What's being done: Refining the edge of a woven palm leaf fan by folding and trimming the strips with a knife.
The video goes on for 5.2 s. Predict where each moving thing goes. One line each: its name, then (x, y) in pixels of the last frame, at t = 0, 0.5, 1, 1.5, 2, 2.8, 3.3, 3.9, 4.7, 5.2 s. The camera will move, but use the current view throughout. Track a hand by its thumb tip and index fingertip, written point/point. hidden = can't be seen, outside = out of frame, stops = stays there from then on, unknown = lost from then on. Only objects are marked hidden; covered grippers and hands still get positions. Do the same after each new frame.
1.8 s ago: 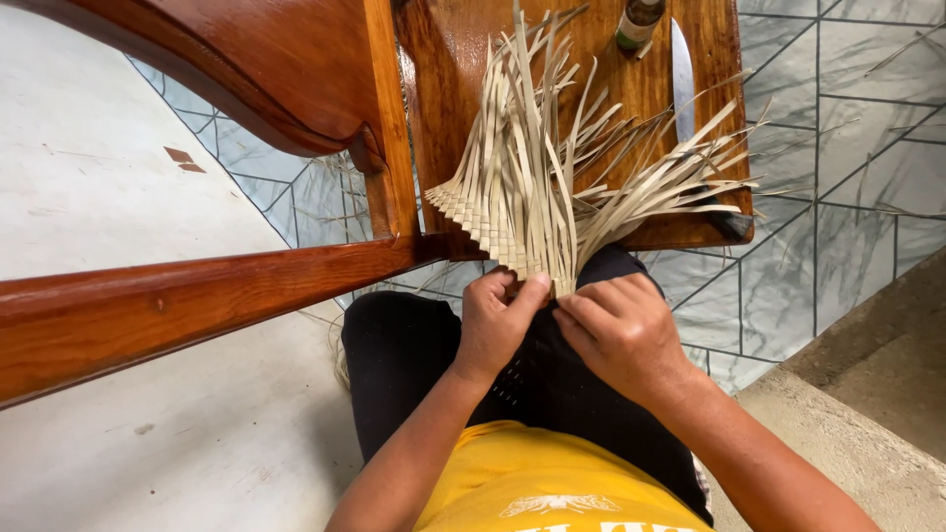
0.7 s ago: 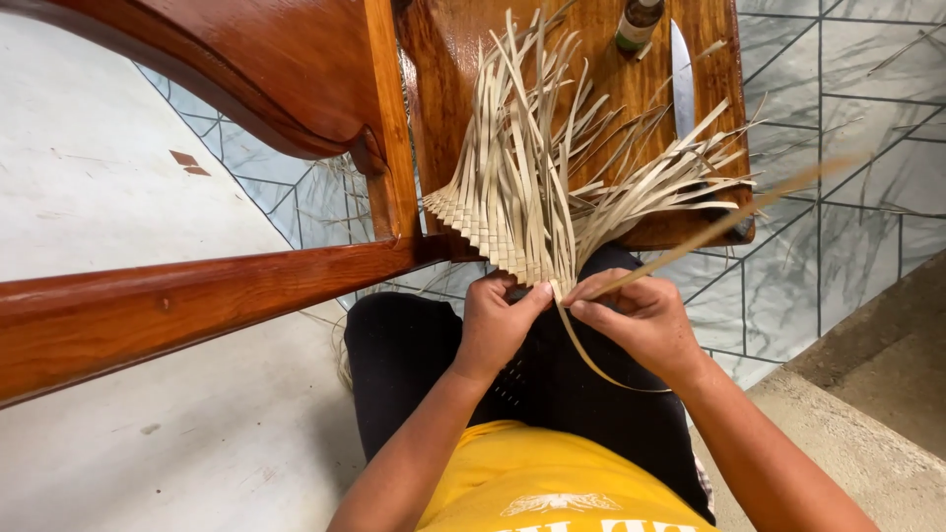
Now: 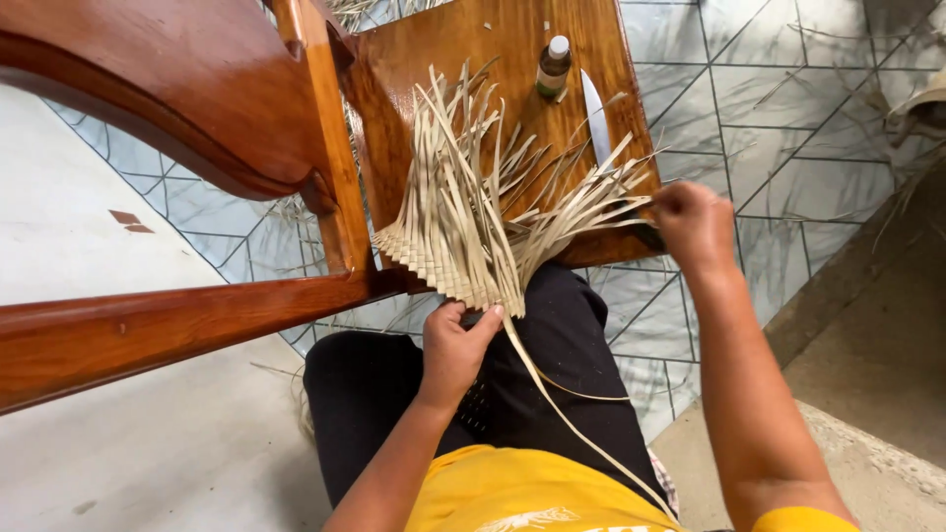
woven palm leaf fan: (476, 229) (471, 218) (460, 207) (461, 204) (463, 206) (472, 202) (467, 199) (472, 202) (475, 213) (474, 218)
knife with a black handle: (606, 163) (723, 179) (631, 348) (607, 348) (600, 345) (584, 328) (650, 250) (588, 161) stops
left hand: (497, 311)/(496, 309) (498, 295)/(501, 291) (497, 275)/(502, 276) (506, 280)/(504, 300) (508, 283)/(507, 300) (504, 285)/(504, 286) (496, 268)/(494, 270) (501, 271)/(498, 280) (510, 288)/(508, 292) (518, 281)/(513, 301)
right hand: (656, 210)/(659, 201) (760, 248)/(775, 211) (708, 414)/(694, 371) (687, 419)/(673, 376) (675, 416)/(661, 379) (660, 376)/(640, 340) (669, 319)/(673, 288) (587, 272)/(585, 265) (560, 290)/(557, 271) (529, 279)/(527, 272)

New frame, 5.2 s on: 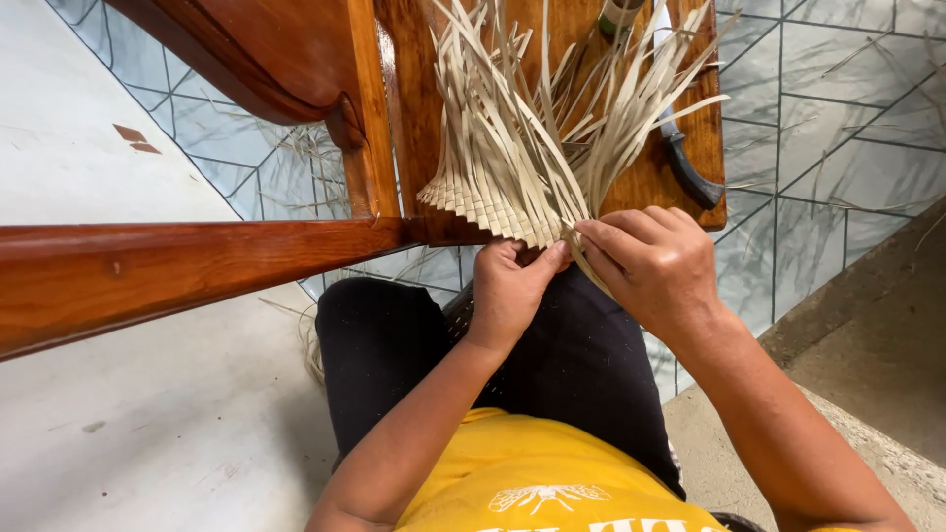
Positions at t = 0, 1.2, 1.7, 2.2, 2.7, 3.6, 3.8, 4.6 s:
left hand: (573, 235)/(564, 256) (584, 238)/(573, 264) (587, 240)/(576, 261) (582, 243)/(579, 256) (587, 240)/(578, 266) (589, 244)/(580, 249) (579, 236)/(569, 252) (567, 245)/(533, 284)

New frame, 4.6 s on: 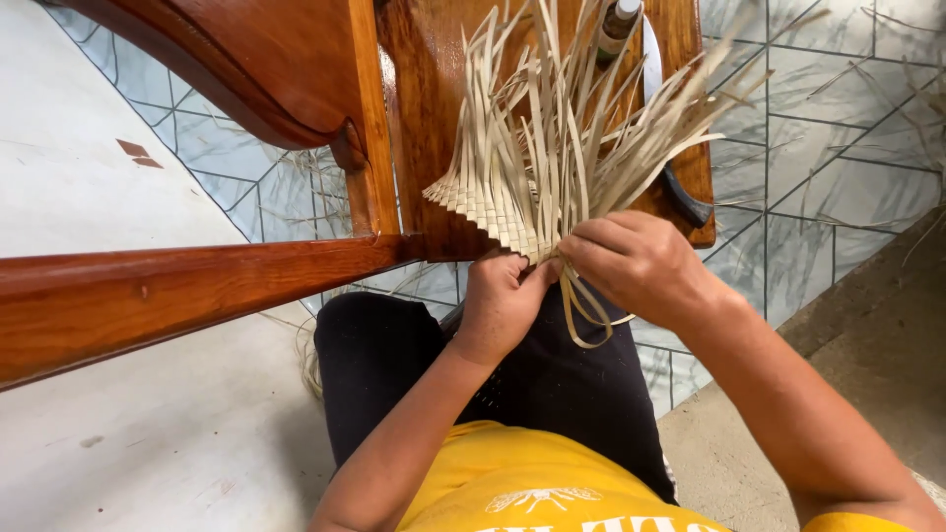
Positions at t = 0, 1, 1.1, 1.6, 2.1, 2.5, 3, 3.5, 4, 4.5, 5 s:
woven palm leaf fan: (544, 174) (529, 183) (513, 185) (523, 176) (516, 179) (511, 179) (522, 177) (539, 173) (548, 176) (544, 166) (542, 170)
left hand: (562, 264)/(529, 303) (541, 277)/(541, 279) (545, 263)/(531, 287) (553, 259)/(523, 313) (557, 258)/(531, 295) (558, 248)/(525, 296) (542, 240)/(529, 279) (546, 251)/(556, 267) (549, 248)/(557, 264) (562, 250)/(549, 268) (587, 245)/(559, 263)
right hand: (567, 249)/(564, 244) outside (571, 108)/(572, 102) (556, 253)/(540, 243) (534, 213)/(539, 211) (519, 198)/(529, 193) (572, 226)/(575, 226) (700, 331)/(710, 275) (843, 385)/(839, 378) (614, 258)/(609, 241) (591, 245)/(582, 241)

